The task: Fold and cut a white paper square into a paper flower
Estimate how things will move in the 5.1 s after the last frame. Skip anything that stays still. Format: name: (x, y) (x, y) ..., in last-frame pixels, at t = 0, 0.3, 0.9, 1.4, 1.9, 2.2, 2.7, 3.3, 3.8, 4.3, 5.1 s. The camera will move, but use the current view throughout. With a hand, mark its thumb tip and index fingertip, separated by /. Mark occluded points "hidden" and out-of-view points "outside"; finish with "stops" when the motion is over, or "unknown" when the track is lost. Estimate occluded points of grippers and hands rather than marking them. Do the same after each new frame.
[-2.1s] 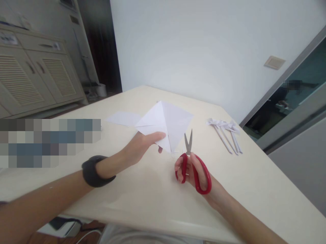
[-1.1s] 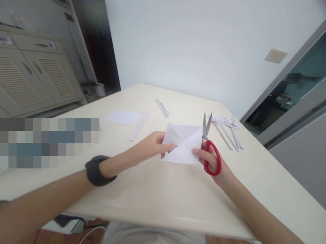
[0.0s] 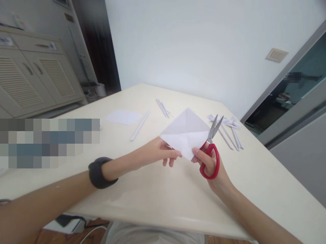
creased white paper square: (186, 132) (188, 132) (172, 114) (176, 120) (179, 120) stops
red-handled scissors: (209, 144) (208, 144) (194, 153) (183, 161) stops
left hand: (183, 154)/(183, 157) (182, 151)/(182, 159) (171, 135)/(163, 152) (175, 140)/(167, 156) (175, 141)/(167, 157) (175, 141)/(169, 156) stops
right hand: (194, 150)/(197, 158) (194, 150)/(195, 157) (189, 156)/(183, 161) (180, 165)/(175, 173) (185, 162)/(173, 171) (186, 162)/(173, 172) (185, 162)/(172, 173) (189, 158)/(173, 177) (191, 158)/(174, 178) stops

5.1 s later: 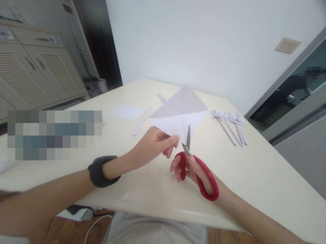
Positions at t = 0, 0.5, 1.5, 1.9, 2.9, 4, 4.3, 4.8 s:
creased white paper square: (182, 115) (182, 114) (184, 118) (185, 119) (187, 125) (185, 129) (185, 131) (184, 133)
left hand: (179, 138)/(172, 153) (180, 137)/(172, 152) (179, 141)/(171, 155) (179, 142)/(172, 156) (180, 148)/(173, 162) (180, 141)/(171, 156) (181, 143)/(173, 156) (182, 143)/(171, 157)
right hand: (197, 152)/(175, 173) (190, 156)/(175, 174) (187, 157)/(174, 173) (186, 159)/(174, 175) (188, 157)/(173, 172) (187, 159)/(172, 175) stops

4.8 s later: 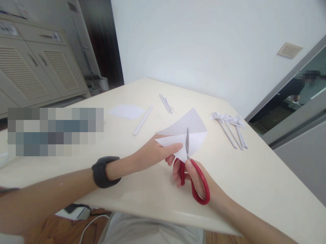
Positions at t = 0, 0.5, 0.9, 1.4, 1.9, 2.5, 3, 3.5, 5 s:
creased white paper square: (186, 134) (186, 135) (186, 135) (186, 137) (187, 137) (171, 110) (180, 141) (185, 140) (183, 119)
red-handled scissors: (187, 160) (188, 159) (188, 158) (188, 158) (189, 158) (196, 149) (206, 139) (211, 141) (186, 160)
left hand: (183, 145)/(172, 158) (183, 146)/(171, 161) (184, 147)/(173, 162) (183, 148)/(171, 165) (185, 149)/(171, 165) (168, 122)/(166, 125) (175, 143)/(183, 137) (182, 137)/(188, 136) (178, 138)/(170, 153)
right hand: (186, 160)/(174, 175) (186, 159)/(175, 175) (185, 158)/(174, 175) (186, 158)/(173, 172) (186, 158)/(176, 174) (204, 146)/(185, 158) (203, 140)/(195, 148) (196, 147)/(199, 153) (190, 160)/(173, 170)

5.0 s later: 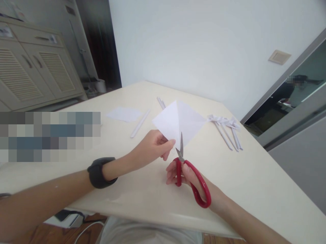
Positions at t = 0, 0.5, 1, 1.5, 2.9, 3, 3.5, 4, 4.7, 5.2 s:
right hand: (185, 162)/(169, 173) (186, 160)/(170, 174) (188, 159)/(172, 176) (189, 159)/(174, 176) stops

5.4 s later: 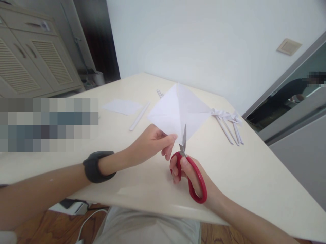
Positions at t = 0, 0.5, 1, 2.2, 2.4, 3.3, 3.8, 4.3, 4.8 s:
creased white paper square: (179, 113) (180, 114) (180, 115) (180, 116) (180, 116) (182, 121) (183, 120) (182, 119) (183, 123)
left hand: (176, 136)/(167, 155) (176, 137)/(167, 156) (176, 138)/(166, 156) (176, 137)/(166, 156) (176, 137)/(165, 157) (178, 141)/(168, 160) (180, 142)/(170, 160) (180, 142)/(171, 160) (178, 144)/(168, 160)
right hand: (181, 156)/(174, 171) (181, 156)/(174, 171) (183, 154)/(175, 169) (179, 158)/(174, 174) (179, 158)/(171, 172) (185, 152)/(176, 169) stops

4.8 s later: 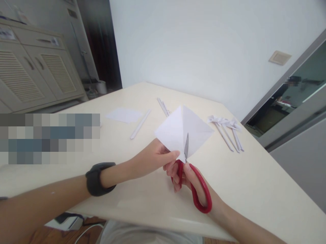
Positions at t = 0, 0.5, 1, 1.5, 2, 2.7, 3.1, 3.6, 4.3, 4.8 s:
creased white paper square: (183, 132) (183, 131) (185, 133) (182, 133) (181, 133) (182, 134) (183, 137) stops
left hand: (179, 153)/(170, 170) (179, 153)/(169, 170) (179, 155)/(169, 171) (182, 151)/(172, 165) (179, 148)/(170, 165) (179, 149)/(168, 166) (180, 151)/(170, 169) (180, 149)/(172, 165) (180, 147)/(171, 162) (180, 147)/(170, 162)
right hand: (188, 161)/(180, 179) (189, 161)/(179, 180) (188, 159)/(181, 179) (184, 162)/(180, 180) (181, 164)/(176, 180) (182, 164)/(176, 181) (182, 163)/(174, 181) (182, 163)/(177, 181) (183, 164)/(175, 181) (184, 164)/(178, 183)

